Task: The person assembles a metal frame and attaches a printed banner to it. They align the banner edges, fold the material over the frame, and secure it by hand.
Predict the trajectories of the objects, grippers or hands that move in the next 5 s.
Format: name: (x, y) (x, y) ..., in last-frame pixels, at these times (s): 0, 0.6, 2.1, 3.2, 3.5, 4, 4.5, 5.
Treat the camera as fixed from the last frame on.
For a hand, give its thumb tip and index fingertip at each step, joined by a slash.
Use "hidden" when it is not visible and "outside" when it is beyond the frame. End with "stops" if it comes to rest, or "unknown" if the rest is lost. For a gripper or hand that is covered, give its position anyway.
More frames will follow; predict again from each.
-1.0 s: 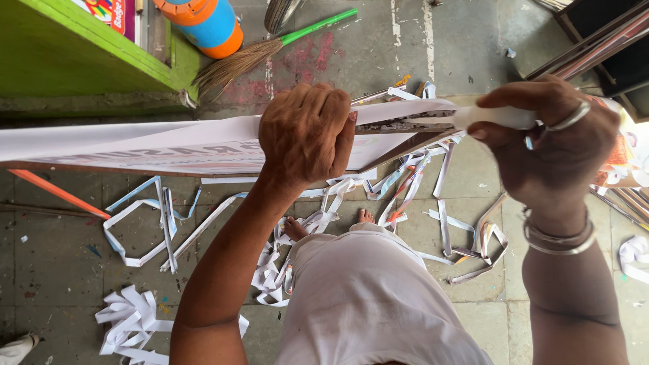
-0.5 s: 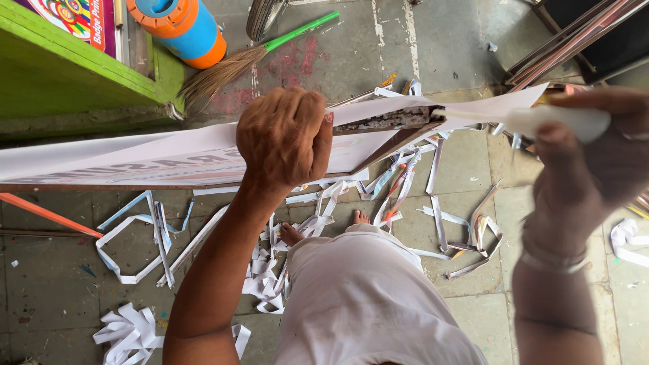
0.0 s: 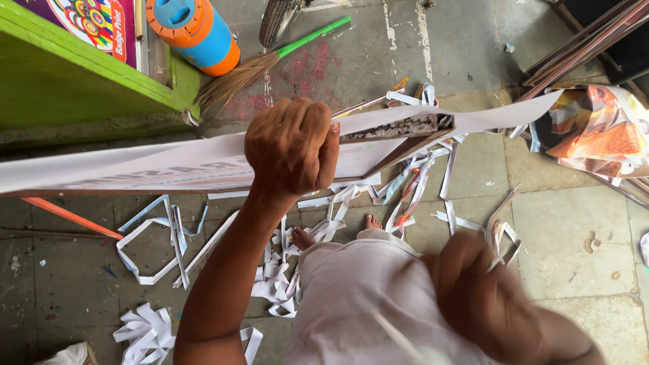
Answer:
white printed banner: (218, 164) (206, 176) (242, 171) (211, 156) (214, 158) (210, 159) (207, 152) (152, 154)
rectangular metal frame: (370, 132) (220, 155) (249, 209) (220, 204) (223, 205) (224, 208) (220, 201) (157, 199)
left hand: (334, 123)/(319, 128) (370, 146)/(336, 122) (373, 122)/(373, 96) (358, 105)/(361, 72) (358, 108)/(359, 73) (359, 108)/(361, 75) (367, 102)/(365, 84) (249, 117)/(241, 76)
right hand: (487, 250)/(464, 248) (421, 134)/(438, 123) (424, 145)/(406, 124) (408, 113)/(393, 101) (413, 129)/(393, 106) (394, 126)/(397, 116) (351, 29)/(371, 60) (331, 37)/(379, 86)

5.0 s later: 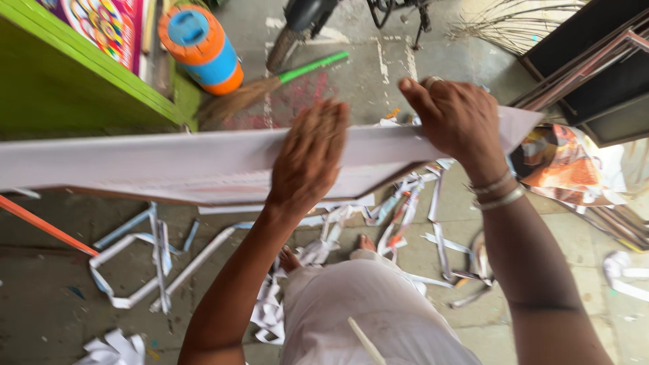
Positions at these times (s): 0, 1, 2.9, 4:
white printed banner: (243, 164) (139, 201) (128, 195) (85, 210)
rectangular metal frame: (243, 203) (129, 242) (122, 253) (87, 179)
white glue bottle with nozzle: (369, 345) (369, 345) (369, 345) (139, 170)
left hand: (326, 138)/(338, 105) (189, 180)/(183, 148) (89, 172)/(87, 146) (60, 142)/(72, 152)
right hand: (405, 82)/(432, 120) (409, 91)/(414, 118) (216, 290)/(178, 285) (73, 197)/(72, 176)

